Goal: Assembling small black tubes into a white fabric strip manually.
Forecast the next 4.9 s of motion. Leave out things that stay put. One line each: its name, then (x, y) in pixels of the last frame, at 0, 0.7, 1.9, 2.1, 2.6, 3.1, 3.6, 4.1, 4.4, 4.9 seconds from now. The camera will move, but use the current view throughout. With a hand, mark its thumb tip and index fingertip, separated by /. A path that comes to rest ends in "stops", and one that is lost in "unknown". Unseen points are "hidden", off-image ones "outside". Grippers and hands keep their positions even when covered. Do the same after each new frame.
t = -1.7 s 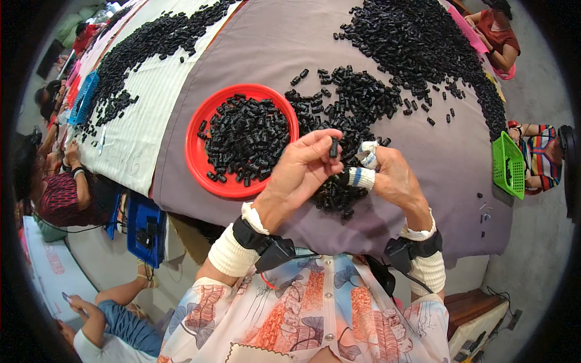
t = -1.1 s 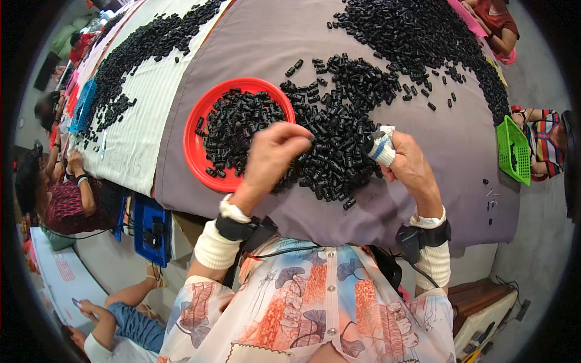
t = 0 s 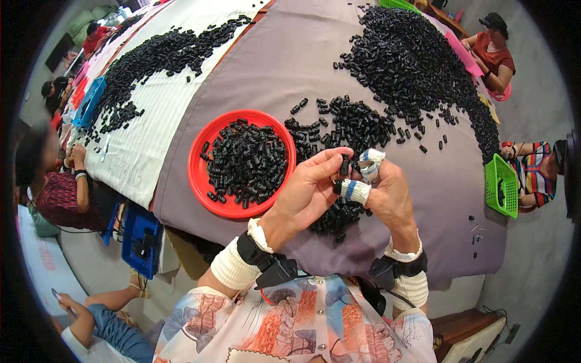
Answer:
small metal trimming blade: (366, 165) (364, 163) (369, 165) (367, 166) (362, 169) (359, 169) (356, 172) (355, 174) (354, 177) (354, 178)
small black plastic tube: (344, 165) (349, 167) (351, 166) (351, 166) (352, 174) (352, 176) (349, 178) (349, 179) (348, 182) (348, 183)
left hand: (334, 155)/(348, 151) (339, 158)/(350, 152) (340, 158)/(350, 151) (338, 159)/(350, 151) (344, 164)/(354, 159) (344, 166)/(355, 160) (343, 166)/(354, 162) (345, 168)/(354, 164) stops
right hand: (341, 185)/(351, 173) (339, 179)/(352, 168) (349, 176)/(355, 172) (346, 181)/(353, 174) (342, 192)/(357, 183) (341, 191)/(356, 186) (339, 191)/(352, 187) (340, 191)/(354, 190) (340, 194)/(354, 194) (338, 196)/(353, 193)

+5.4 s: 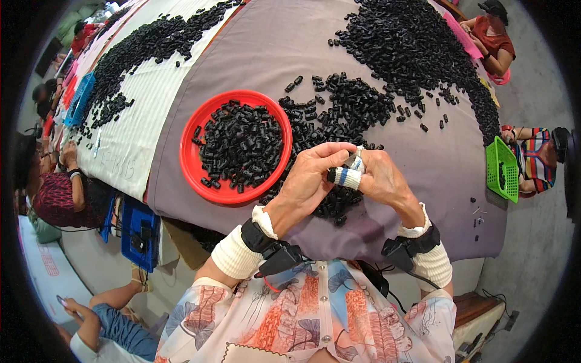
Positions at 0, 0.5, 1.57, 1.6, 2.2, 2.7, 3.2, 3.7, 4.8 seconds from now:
small metal trimming blade: (351, 160) (356, 152) (350, 154) (351, 152) (355, 148) (352, 150) stops
small black plastic tube: (346, 163) (349, 159) (345, 158) (345, 157) (344, 149) (345, 158) stops

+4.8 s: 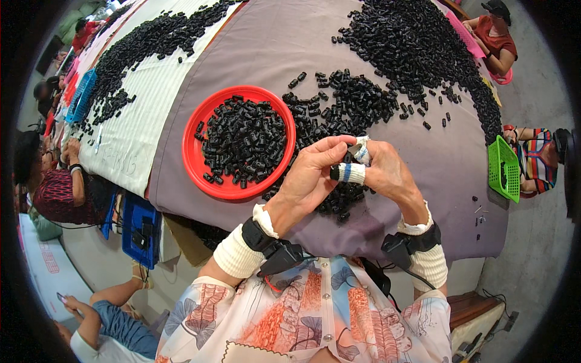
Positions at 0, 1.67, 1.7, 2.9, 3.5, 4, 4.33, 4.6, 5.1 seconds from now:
small metal trimming blade: (355, 149) (349, 152) (348, 153) (383, 152) (377, 155) (376, 130) (373, 130) (374, 130) (362, 140)
small black plastic tube: hidden hidden hidden hidden (342, 149) (345, 143) (343, 142) (340, 139) (334, 139)
left hand: (339, 143)/(351, 140) (339, 146)/(349, 142) (337, 146)/(347, 142) (338, 170)/(333, 161) (331, 147)/(334, 147) (329, 140)/(340, 138) (328, 139)/(337, 134) (324, 131)/(334, 128) (321, 131)/(334, 122)
right hand: (338, 171)/(356, 166) (336, 171)/(347, 167) (334, 172)/(346, 168) (370, 164)/(377, 171) (365, 167)/(367, 173) (354, 138)/(356, 139) (350, 143)/(348, 135) (349, 142)/(350, 135) (337, 152)/(342, 145)

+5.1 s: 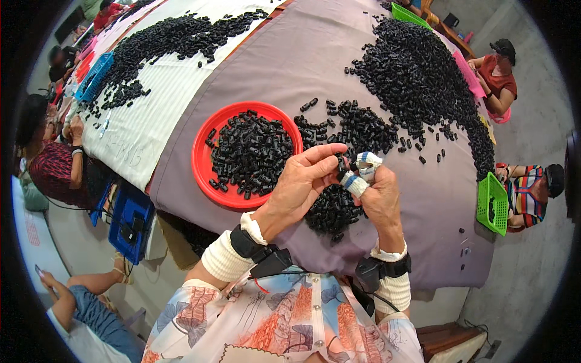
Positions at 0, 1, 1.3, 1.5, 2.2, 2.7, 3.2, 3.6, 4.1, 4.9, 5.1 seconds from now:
small black plastic tube: (341, 163) (344, 167) (347, 171) (345, 168) (342, 168) (340, 170) (340, 172) (340, 170) (343, 171) (345, 174) (346, 175)
left hand: (331, 155)/(342, 148) (340, 169)/(348, 160) (340, 167)/(348, 159) (340, 167)/(348, 160) (335, 165)/(346, 157) (332, 168)/(346, 158) (333, 172)/(346, 158) (333, 168)/(343, 156) (334, 166)/(344, 158) unknown
right hand: (342, 176)/(346, 170) (339, 185)/(347, 176) (339, 184)/(347, 177) (338, 184)/(345, 176) (339, 181)/(348, 174) (337, 182)/(347, 173) (337, 182)/(348, 174) (337, 183)/(347, 176) (334, 186)/(347, 176) (336, 186)/(347, 180) (335, 188)/(347, 181)

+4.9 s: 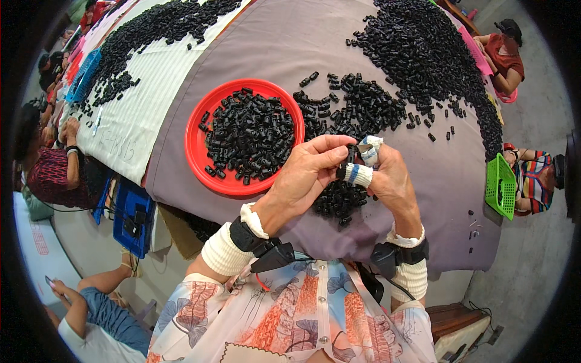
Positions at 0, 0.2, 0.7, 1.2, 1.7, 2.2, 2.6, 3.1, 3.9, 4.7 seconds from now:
small metal trimming blade: (365, 149) (363, 152) (363, 154) (362, 155) (367, 151) (364, 155) (364, 157) (364, 152) (366, 154) (377, 162)
small black plastic tube: (353, 155) (354, 156) (355, 158) (355, 160) (359, 155) (357, 161) (357, 163) (356, 158) (361, 156) (373, 166)
right hand: (343, 169)/(355, 162) (342, 172)/(355, 163) (343, 174)/(355, 165) (343, 174)/(355, 170) (346, 170)/(361, 167) (343, 175)/(359, 169) (345, 175)/(357, 171) (343, 173)/(360, 171) (348, 168)/(361, 169) (357, 177)/(370, 175)

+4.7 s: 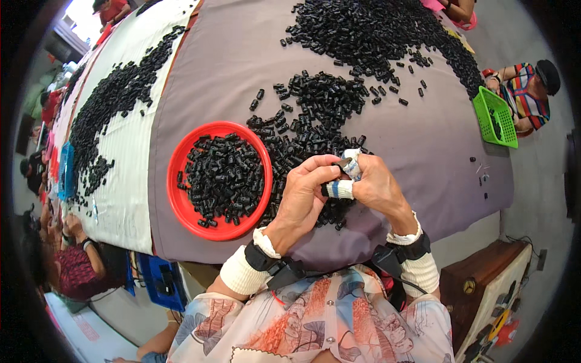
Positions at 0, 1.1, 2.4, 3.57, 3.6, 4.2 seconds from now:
small metal trimming blade: (345, 163) (376, 169) (358, 180) (360, 172) (357, 172) (343, 172)
left hand: (333, 168)/(337, 160) (337, 200)/(340, 191) (334, 185)/(343, 175) (325, 179)/(337, 166) (324, 180)/(336, 166) (321, 176)/(334, 167)
right hand: (328, 187)/(343, 178) (366, 187)/(366, 186) (337, 205)/(340, 174) (337, 199)/(348, 171) (336, 201)/(347, 173) (327, 205)/(342, 184)

